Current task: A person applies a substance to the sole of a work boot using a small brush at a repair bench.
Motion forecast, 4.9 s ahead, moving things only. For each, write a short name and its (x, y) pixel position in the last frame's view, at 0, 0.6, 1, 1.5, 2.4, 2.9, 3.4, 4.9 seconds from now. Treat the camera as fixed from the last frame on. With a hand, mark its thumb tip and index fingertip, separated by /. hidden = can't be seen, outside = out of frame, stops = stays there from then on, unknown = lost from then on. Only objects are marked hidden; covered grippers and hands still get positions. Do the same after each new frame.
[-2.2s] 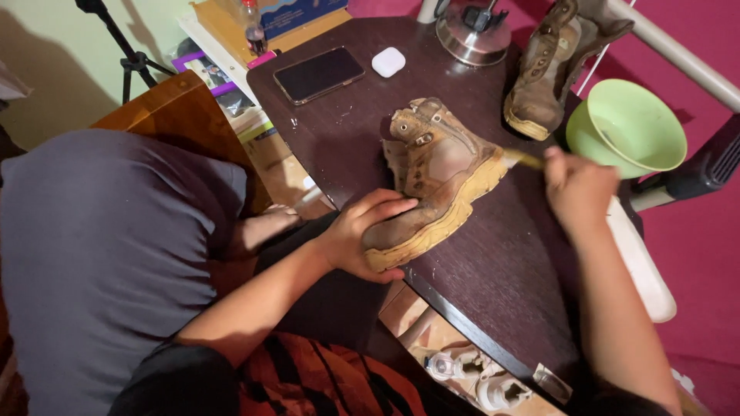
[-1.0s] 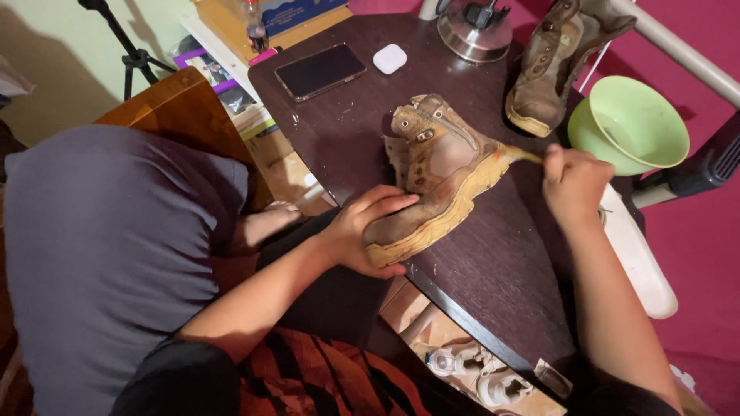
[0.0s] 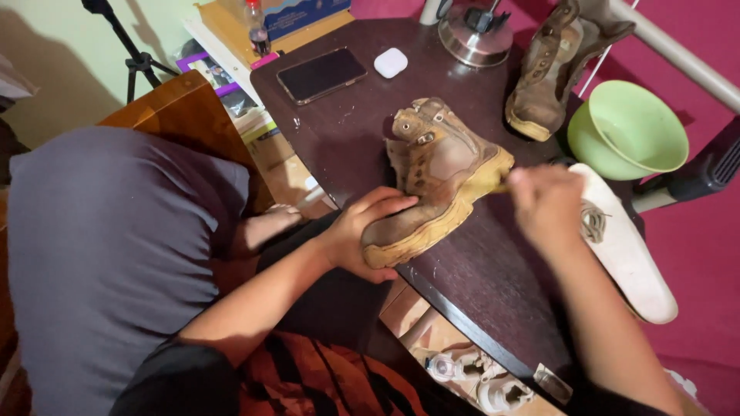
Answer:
yellow toothbrush: (497, 188) (494, 207) (485, 210) (505, 205) (509, 207) (513, 214) (497, 180) (497, 190)
left hand: (397, 283)/(412, 201) (403, 276)/(411, 198) (405, 278)/(412, 195) (335, 101)/(312, 52) (327, 101)/(327, 73) (329, 98)/(287, 49) (409, 310)/(426, 208) (413, 266)/(426, 195)
right hand: (510, 178)/(513, 195) (519, 184)/(527, 208) (513, 182)/(513, 207) (530, 175)/(531, 203) (529, 175)/(542, 205) (535, 179)/(543, 213) (515, 182)/(531, 202) (514, 186)/(529, 213)

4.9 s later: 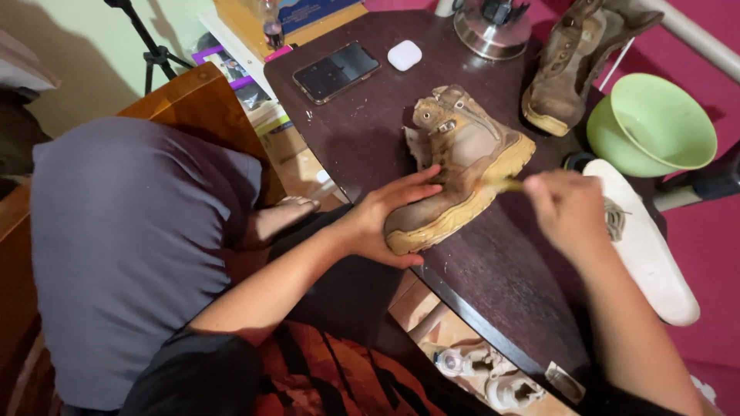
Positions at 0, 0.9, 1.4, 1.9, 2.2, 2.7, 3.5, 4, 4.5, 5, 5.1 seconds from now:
yellow toothbrush: (511, 185) (515, 205) (496, 210) (517, 181) (512, 184) (517, 177) (501, 198) (518, 173) (522, 180) (541, 149) (526, 163)
left hand: (424, 260)/(438, 188) (425, 268)/(439, 186) (425, 268)/(441, 188) (426, 267)/(442, 188) (427, 267)/(444, 188) (426, 269)/(443, 190) (422, 276)/(440, 185) (423, 270)/(439, 188) (424, 266)/(439, 190) (416, 257)/(421, 190) (400, 256)/(399, 194)
right hand: (529, 182)/(544, 209) (528, 186)/(535, 206) (520, 190)/(523, 214) (536, 177)/(540, 206) (527, 183)/(530, 210) (531, 178)/(532, 201) (525, 192)/(516, 185) (537, 180)/(531, 179) (551, 170)/(551, 175) (559, 156)/(555, 168) (548, 160)/(544, 177)

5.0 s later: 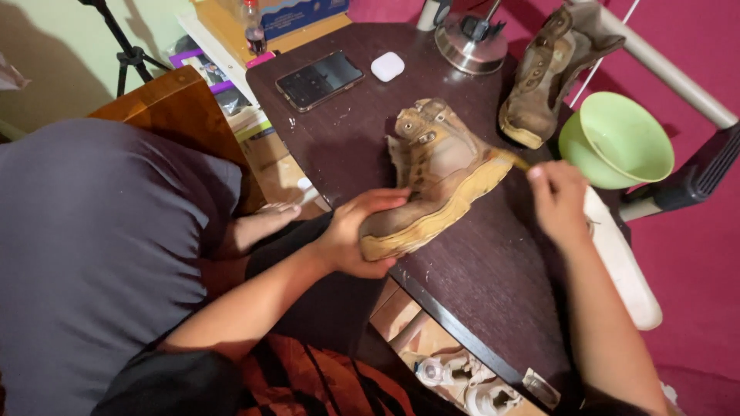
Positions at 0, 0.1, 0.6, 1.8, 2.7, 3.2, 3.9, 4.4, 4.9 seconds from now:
brown work boot with tan sole: (437, 180) (429, 183) (396, 194) (402, 187) (365, 163) (370, 169) (368, 165) (368, 166) (382, 165)
yellow toothbrush: (518, 162) (504, 175) (503, 183) (477, 140) (489, 188) (478, 196) (482, 185) (478, 194) (500, 169)
left hand: (399, 268)/(404, 201) (383, 267)/(382, 205) (367, 299)/(355, 229) (373, 300)/(345, 216) (298, 210)/(262, 157) (300, 210)/(264, 164) (308, 219)/(256, 165) (305, 219)/(259, 167) (302, 189)/(278, 130)
right hand: (535, 169)/(531, 181) (524, 173)/(521, 189) (519, 163)/(517, 190) (495, 139)/(487, 153) (503, 222)/(499, 196) (501, 228)/(488, 204) (500, 221)/(489, 198) (498, 221)/(489, 203) (504, 200)/(502, 180)

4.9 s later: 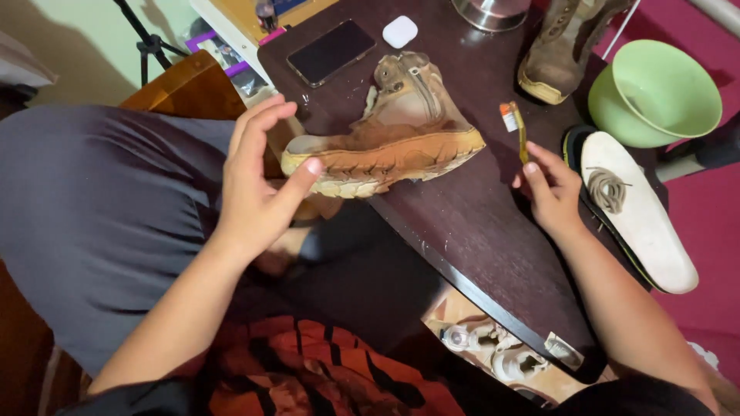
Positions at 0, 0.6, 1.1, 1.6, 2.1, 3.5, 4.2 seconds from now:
yellow toothbrush: (520, 133) (515, 139) (512, 140) (517, 131) (497, 153) (504, 146) (497, 147)
left hand: (316, 163)/(289, 106) (313, 159)/(276, 115) (331, 169)/(290, 123) (330, 187)/(290, 137) (327, 189)/(284, 137) (326, 192)/(281, 143) (327, 193)/(284, 145)
right hand: (525, 165)/(522, 145) (522, 165)/(519, 145) (524, 166)/(519, 145) (525, 167)/(524, 144) (518, 181)/(511, 161) (519, 186)/(511, 171) (511, 186)/(503, 166)

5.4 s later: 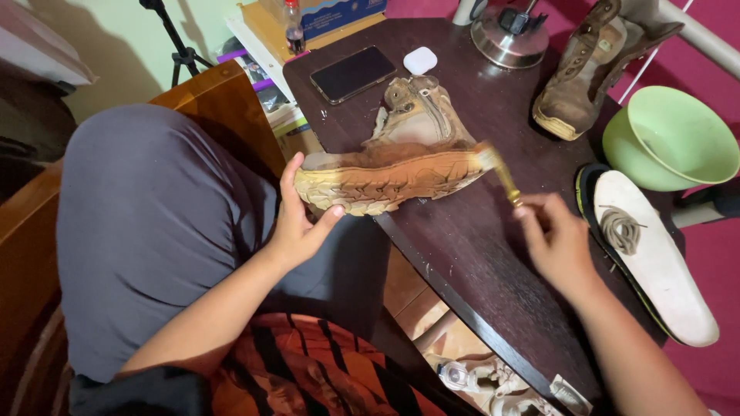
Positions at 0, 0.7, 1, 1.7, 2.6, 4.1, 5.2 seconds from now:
brown work boot with tan sole: (398, 155) (430, 184) (426, 185) (419, 185) (426, 179) (429, 168) (428, 168)
yellow toothbrush: (505, 178) (503, 207) (523, 197) (525, 180) (518, 190) (502, 205) (525, 176)
left hand: (339, 210)/(298, 156) (349, 232)/(333, 184) (355, 239)/(336, 190) (363, 274)/(344, 220) (362, 261)/(341, 207) (360, 239)/(356, 191) (364, 235)/(352, 182)
right hand: (522, 213)/(519, 200) (529, 237)/(522, 226) (549, 247)/(545, 247) (540, 221)/(544, 228) (538, 226)/(541, 235) (531, 225)/(533, 230) (534, 218)/(538, 220)

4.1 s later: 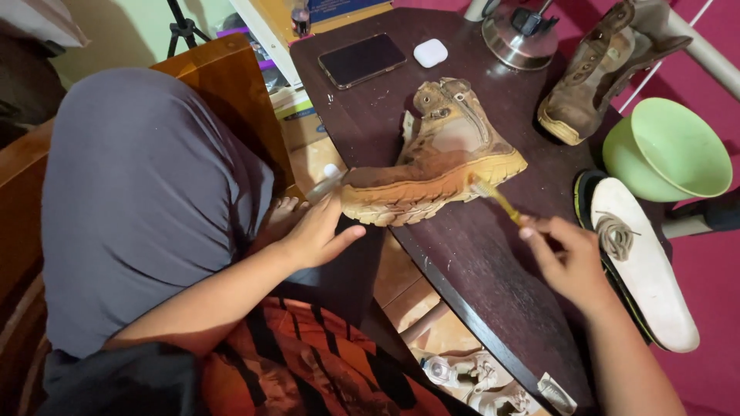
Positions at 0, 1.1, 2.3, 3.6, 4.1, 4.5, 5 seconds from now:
brown work boot with tan sole: (437, 161) (436, 161) (437, 160) (439, 159) (450, 158) (466, 155) (463, 154)
yellow toothbrush: (504, 203) (529, 177) (513, 189) (502, 203) (516, 190) (518, 204) (515, 208)
left hand: (362, 227)/(360, 178) (366, 224)/(357, 169) (370, 228)/(353, 171) (369, 227)/(354, 169) (394, 238)/(381, 171) (431, 243)/(426, 179) (424, 247)/(411, 181)
right hand: (532, 226)/(533, 230) (535, 219)/(539, 221) (526, 219)/(527, 217) (523, 226)/(522, 223) (525, 220)/(528, 217) (549, 232)/(546, 235) (546, 237)/(546, 243)

